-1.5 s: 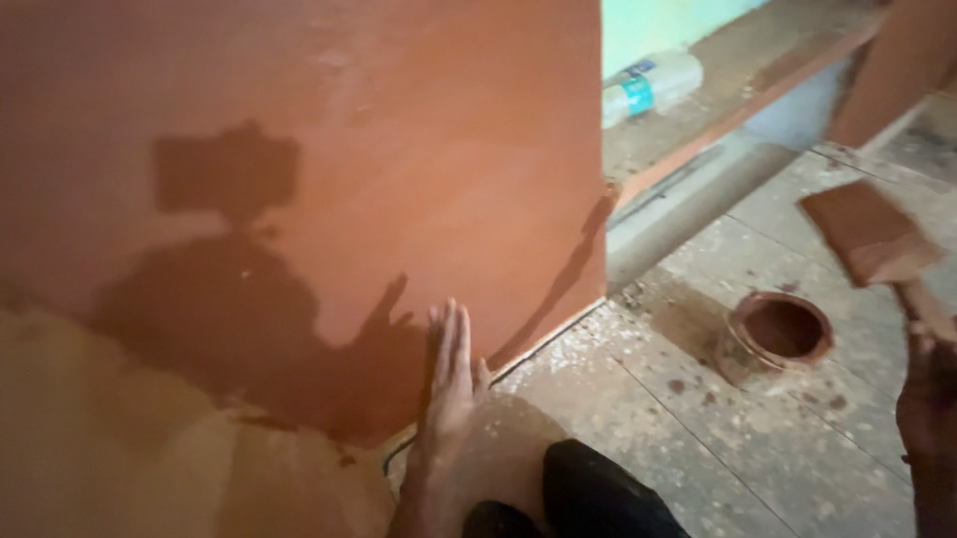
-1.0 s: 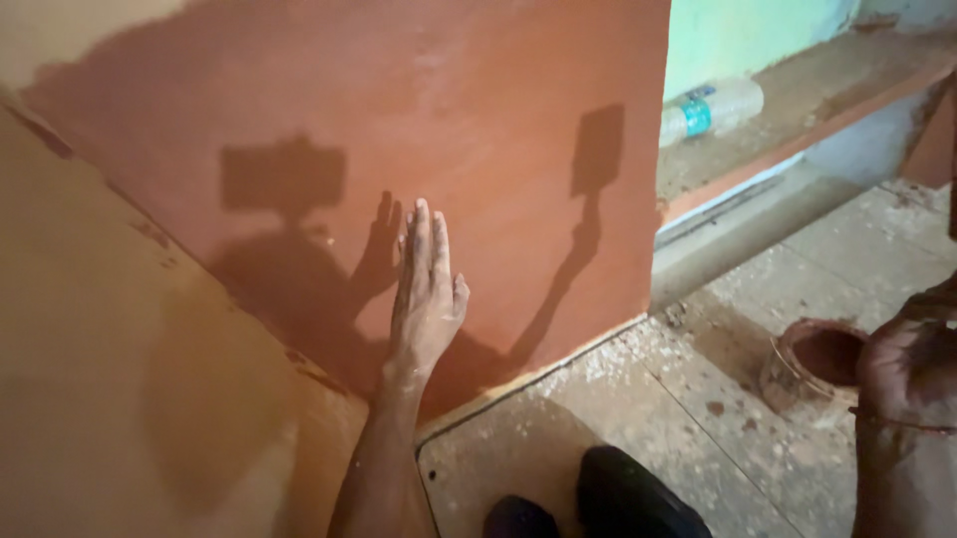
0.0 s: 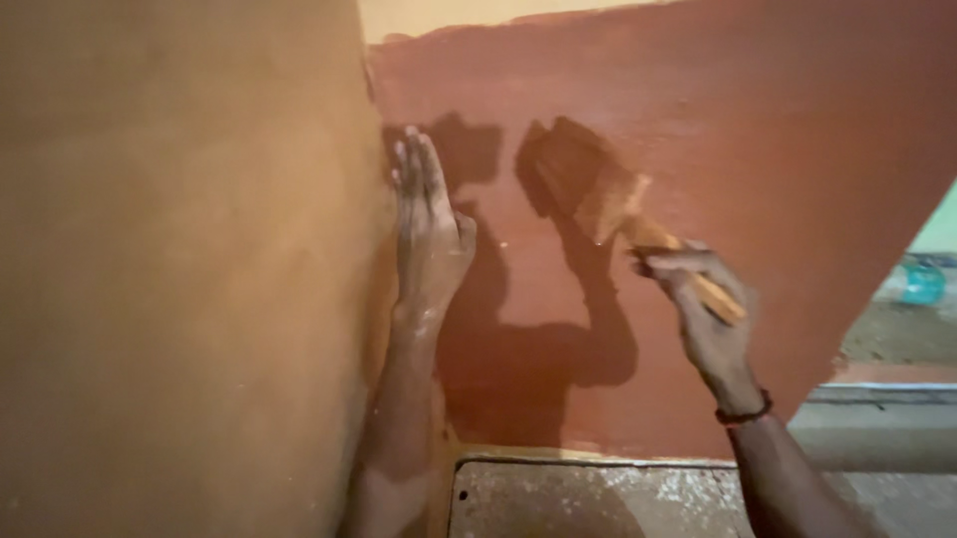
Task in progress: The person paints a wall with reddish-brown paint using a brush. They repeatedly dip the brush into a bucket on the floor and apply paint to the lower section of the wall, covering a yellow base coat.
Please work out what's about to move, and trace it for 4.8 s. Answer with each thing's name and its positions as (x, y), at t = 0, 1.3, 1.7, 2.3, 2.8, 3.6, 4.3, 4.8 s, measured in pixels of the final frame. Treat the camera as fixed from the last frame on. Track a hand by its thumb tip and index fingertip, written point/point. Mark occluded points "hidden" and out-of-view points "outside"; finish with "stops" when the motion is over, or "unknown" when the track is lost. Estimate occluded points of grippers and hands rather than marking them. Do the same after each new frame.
wide paintbrush with wooden handle: (628, 221) (581, 178) (687, 169) (567, 134) (516, 136) (501, 213) (745, 250) (643, 271)
left hand: (446, 216)/(415, 141) (418, 245)/(384, 157) (439, 236)/(415, 154) (424, 232)/(390, 145) (435, 233)/(401, 141) (444, 214)/(434, 136) (483, 216)/(490, 140) (473, 214)/(477, 139)
right hand: (675, 274)/(657, 265) (611, 195)/(595, 188) (675, 224)/(673, 200) (589, 163)/(573, 148) (552, 159)/(532, 150) (552, 268)/(534, 247) (734, 304)/(730, 292) (662, 318)/(654, 308)

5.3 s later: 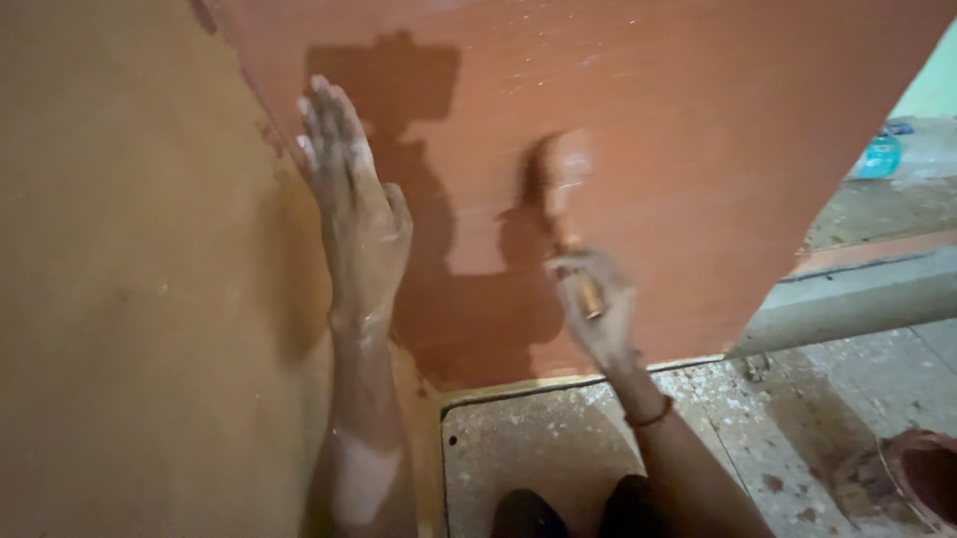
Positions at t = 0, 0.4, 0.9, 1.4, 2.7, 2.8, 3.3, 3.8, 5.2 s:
wide paintbrush with wooden handle: (567, 221) (492, 227) (531, 235) (690, 243) outside outside outside outside (405, 223)
left hand: (368, 186)/(334, 95) (341, 190)/(289, 91) (344, 194)/(297, 112) (406, 209)/(374, 122) (800, 424)/(831, 366) (834, 459)/(869, 398) (835, 480)/(858, 417) (786, 462)/(800, 399) (416, 334)/(339, 301)
right hand: (572, 277)/(564, 264) (514, 281)/(493, 277) (544, 291)/(530, 285) (684, 292)/(676, 281) outside outside outside outside (440, 249)/(426, 238)

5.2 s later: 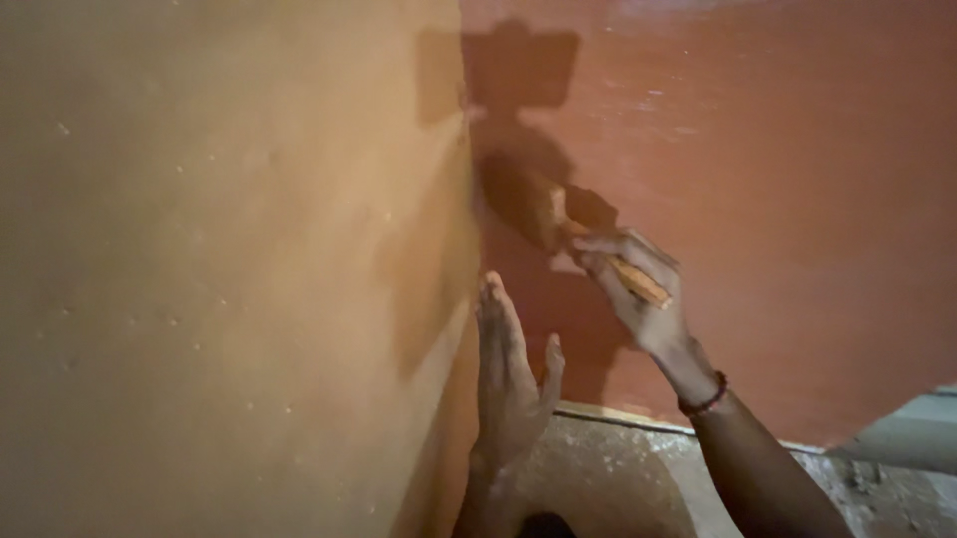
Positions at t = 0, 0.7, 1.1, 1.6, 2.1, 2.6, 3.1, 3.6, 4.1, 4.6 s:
wide paintbrush with wooden handle: (568, 229) (591, 162) (575, 237) (575, 276) (572, 299) (844, 297) (580, 269) (956, 237) (599, 192) outside
left hand: (551, 338)/(495, 289) (544, 337)/(485, 284) (528, 314)/(476, 256) (494, 275)/(469, 202) (509, 237)/(490, 151) (517, 197)/(503, 122) (515, 203)/(494, 111) (532, 193)/(524, 94) (523, 196)/(491, 97) (529, 155)/(509, 51)
right hand: (595, 263)/(586, 249) (616, 195)/(603, 181) (611, 257)/(598, 247) (603, 310)/(592, 297) (600, 324)/(589, 315) (819, 327)/(817, 320) (606, 301)/(594, 288) (916, 284)/(906, 271) (622, 239)/(612, 223) outside

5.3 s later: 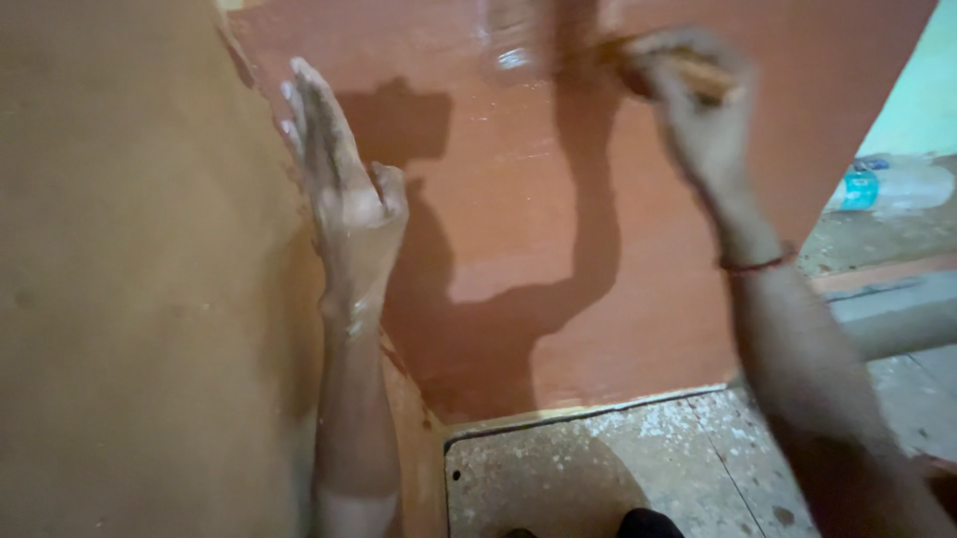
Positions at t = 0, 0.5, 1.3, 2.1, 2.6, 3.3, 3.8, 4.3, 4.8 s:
wide paintbrush with wooden handle: (616, 51) (655, 62) (944, 55) outside (614, 253) (711, 223) (933, 425) outside outside
left hand: (366, 171)/(309, 86) (396, 167)/(364, 77) (434, 171)/(425, 91) (509, 177)/(483, 94) (526, 168)/(527, 91) (539, 195)/(546, 117) (712, 322)/(739, 265) (830, 482)/(862, 419) (854, 491)/(874, 427)
right hand: (654, 66)/(643, 59) (670, 98)/(657, 77) (928, 93)/(920, 74) outside (657, 282)/(653, 273) (714, 274)/(714, 264) outside outside outside

